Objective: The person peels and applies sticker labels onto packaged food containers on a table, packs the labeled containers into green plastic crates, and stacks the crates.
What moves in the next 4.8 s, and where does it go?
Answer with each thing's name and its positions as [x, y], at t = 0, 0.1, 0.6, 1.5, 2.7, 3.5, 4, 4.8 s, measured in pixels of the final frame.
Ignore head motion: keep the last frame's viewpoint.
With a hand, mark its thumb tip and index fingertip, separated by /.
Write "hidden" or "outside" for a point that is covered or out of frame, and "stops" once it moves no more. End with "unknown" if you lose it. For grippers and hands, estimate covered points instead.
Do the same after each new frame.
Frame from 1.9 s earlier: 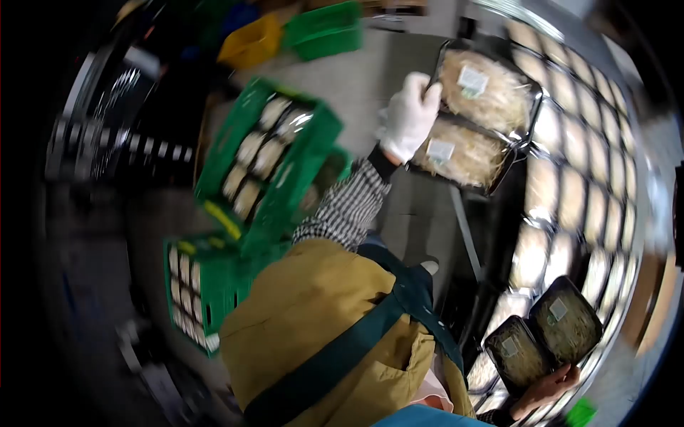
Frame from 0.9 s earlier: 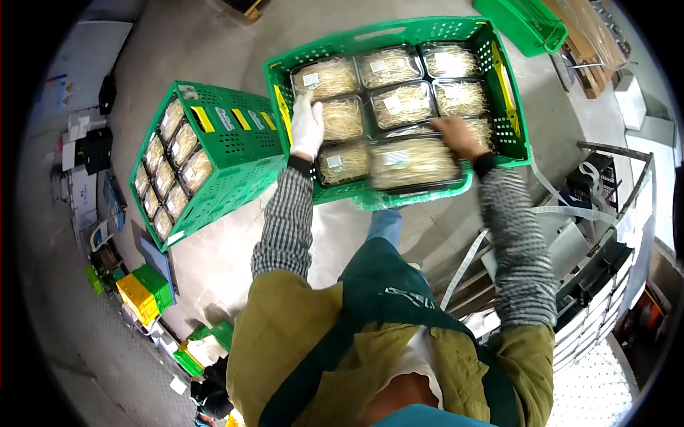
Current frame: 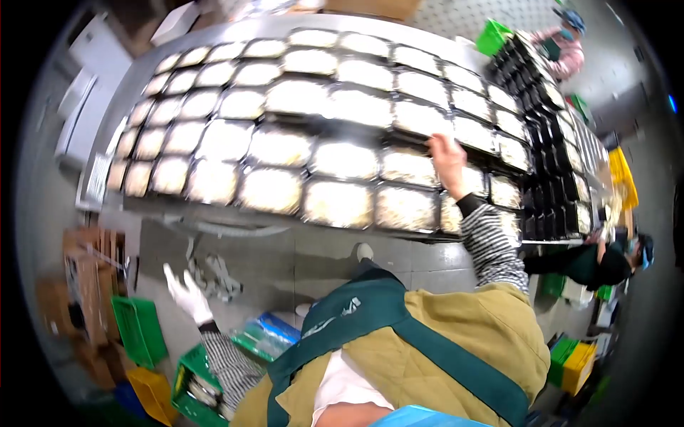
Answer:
pair of bean sprout trays: [302, 81] [302, 81] [300, 85] [217, 420] hidden hidden hidden hidden
pair of bean sprout trays: [511, 139] [511, 139] [511, 149] [189, 345] hidden hidden hidden hidden
pair of bean sprout trays: [361, 91] [361, 91] [361, 91] [361, 91] [361, 91] [292, 127] [234, 404] outside
pair of bean sprout trays: [472, 118] [472, 118] [472, 118] [472, 118] [472, 118] [495, 116] [191, 309] [237, 404]
left hand: [186, 275]/[168, 268] [218, 155]/[200, 141] [275, 72]/[269, 68] outside [196, 213]/[185, 206] [256, 123]/[246, 128] outside outside
right hand: [435, 144]/[434, 140] [515, 133]/[514, 132] [529, 138]/[529, 141] [155, 347]/[150, 339] [453, 144]/[454, 139] [508, 91]/[508, 85] [152, 316]/[149, 306] [217, 421]/[218, 413]

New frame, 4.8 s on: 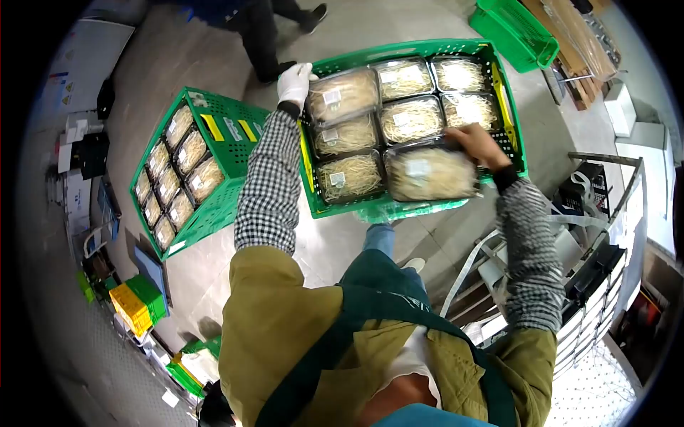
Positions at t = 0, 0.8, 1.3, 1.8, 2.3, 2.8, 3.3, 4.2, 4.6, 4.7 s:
pair of bean sprout trays: hidden hidden hidden [494, 426] [505, 425] outside outside [351, 203] [369, 231] [413, 194]
pair of bean sprout trays: outside outside outside outside [437, 426] [435, 421] [430, 418] [495, 189] [397, 92] [258, 75]
left hand: [310, 67]/[308, 67] [343, 156]/[353, 123] [511, 208]/[529, 197] [520, 400]/[529, 396] [524, 408]/[525, 407] [492, 422]/[495, 419] [508, 425]/[513, 420] [323, 192]/[321, 194] [337, 195]/[345, 185] [378, 158]/[387, 149]
right hand: [448, 132]/[451, 143] [478, 133]/[481, 135] [499, 327]/[508, 322] outside outside outside outside [543, 185]/[544, 182] [444, 90]/[448, 85] [469, 114]/[470, 108]

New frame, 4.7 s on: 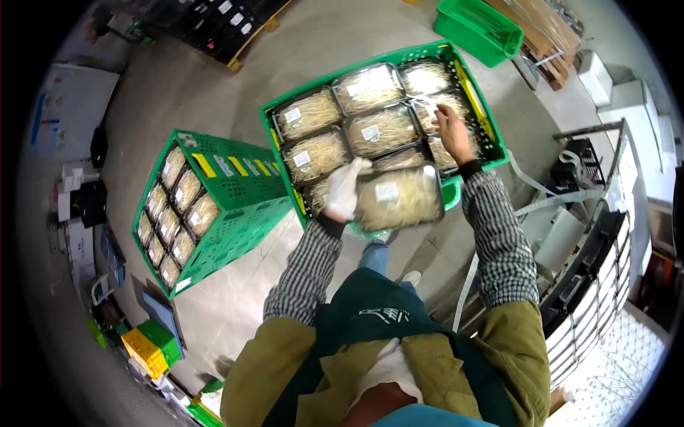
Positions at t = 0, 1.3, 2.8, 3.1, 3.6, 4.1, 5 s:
green plastic crate: [379, 128] [379, 128] [379, 128] [379, 128] [270, 135] [278, 128] [170, 187]
pair of bean sprout trays: hidden outside [296, 82] [291, 71] [291, 71] hidden hidden
pair of bean sprout trays: hidden outside outside [457, 253] hidden hidden hidden
left hand: [359, 170]/[366, 160] outside/[510, 423] [259, 93]/[260, 93] [231, 96]/[228, 90] [189, 182]/[185, 184] [190, 178]/[189, 186] [106, 262]/[114, 270]
right hand: [439, 113]/[439, 108] outside outside [515, 262]/[528, 252] [303, 76]/[303, 67] [309, 60]/[321, 61] [155, 90]/[166, 94]

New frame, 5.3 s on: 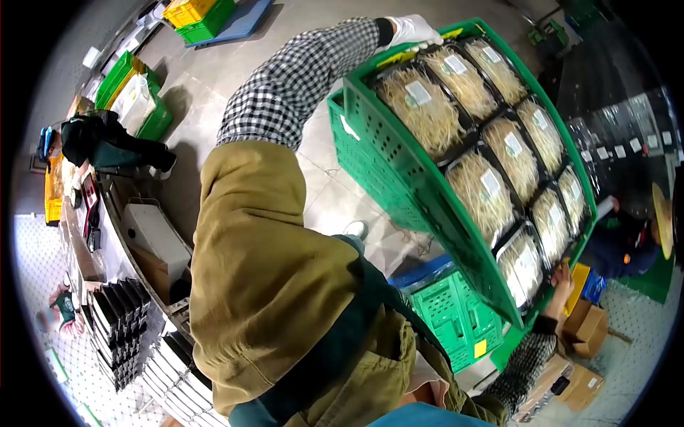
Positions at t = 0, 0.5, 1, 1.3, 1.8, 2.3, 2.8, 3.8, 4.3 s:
green plastic crate: [476, 171] [470, 174] [447, 139] [472, 124] stops
green folding crate: [460, 320] [460, 320] [460, 320] [460, 320] [456, 321] [481, 333] [457, 325] [453, 320] [506, 371]
left hand: [444, 43]/[430, 47] [406, 41]/[396, 39] [353, 32]/[351, 26] [355, 13]/[346, 1] [451, 328]/[461, 319] [445, 354]/[437, 351] [448, 323]/[447, 313] [461, 291]/[465, 282] [441, 424]/[446, 425]
right hand: [567, 263]/[561, 276] [556, 255]/[550, 257] [531, 227]/[528, 226] [478, 292]/[471, 294] [462, 334]/[464, 330] [516, 332]/[520, 334] [464, 347]/[465, 350] [357, 400]/[354, 400] [349, 402]/[347, 400]

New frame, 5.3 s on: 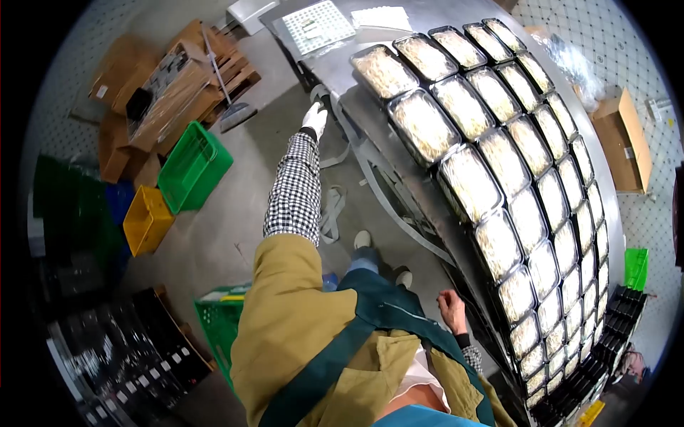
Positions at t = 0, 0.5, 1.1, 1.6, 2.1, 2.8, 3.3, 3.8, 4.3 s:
strip of sticker labels: [369, 176] [350, 144] [380, 171] [314, 108] [372, 106] [379, 90] [370, 91] [398, 81] [387, 82]
white sticker label: hidden hidden [405, 109] [379, 57] hidden hidden hidden hidden hidden
white sticker label: hidden hidden hidden hidden [383, 44] [423, 48] stops
white sticker label: hidden hidden hidden hidden hidden hidden hidden [421, 27] [486, 33]
left hand: [327, 111]/[319, 104] [337, 94]/[335, 100] [390, 124]/[392, 124] [302, 53]/[308, 57] [372, 43]/[376, 48] [383, 30]/[387, 32] [389, 31]/[395, 30] [415, 28]/[416, 32] [415, 25]/[417, 29]
right hand: [441, 297]/[443, 293] [432, 256]/[433, 253] [415, 104]/[414, 108] [377, 51]/[387, 50] [382, 40]/[383, 46] [395, 24]/[394, 29] [453, 33]/[458, 40] [425, 26]/[423, 30] [490, 33]/[500, 36]

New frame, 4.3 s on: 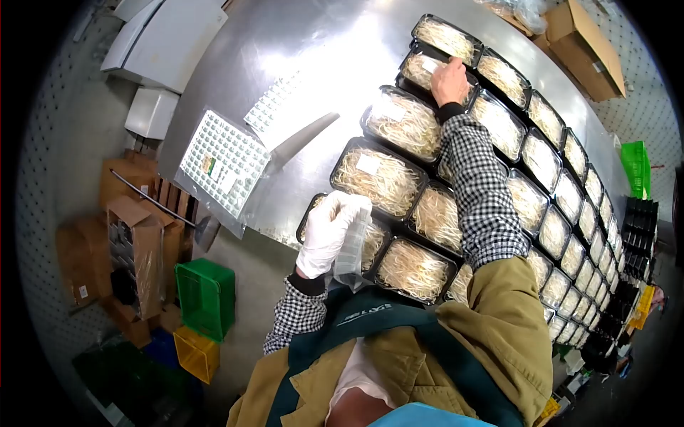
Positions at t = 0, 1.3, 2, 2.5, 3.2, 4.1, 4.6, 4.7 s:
strip of sticker labels: [353, 243] [418, 229] [423, 251] [450, 266] [399, 318] [385, 340] [376, 328] [382, 331]
white sticker label: hidden [444, 145] [517, 75] [517, 75] hidden hidden hidden hidden
left hand: [358, 205]/[363, 206] [430, 195]/[427, 196] [427, 213]/[416, 233] [467, 249]/[464, 227] [404, 302]/[409, 293] [388, 330]/[391, 330] [379, 315]/[375, 319] [388, 318]/[384, 323]
right hand: [438, 63]/[452, 61] [447, 151]/[443, 152] [468, 136]/[458, 143] [493, 108]/[502, 111] [482, 196]/[476, 197] [459, 245]/[457, 245] [406, 297]/[400, 290] [397, 329]/[393, 326]

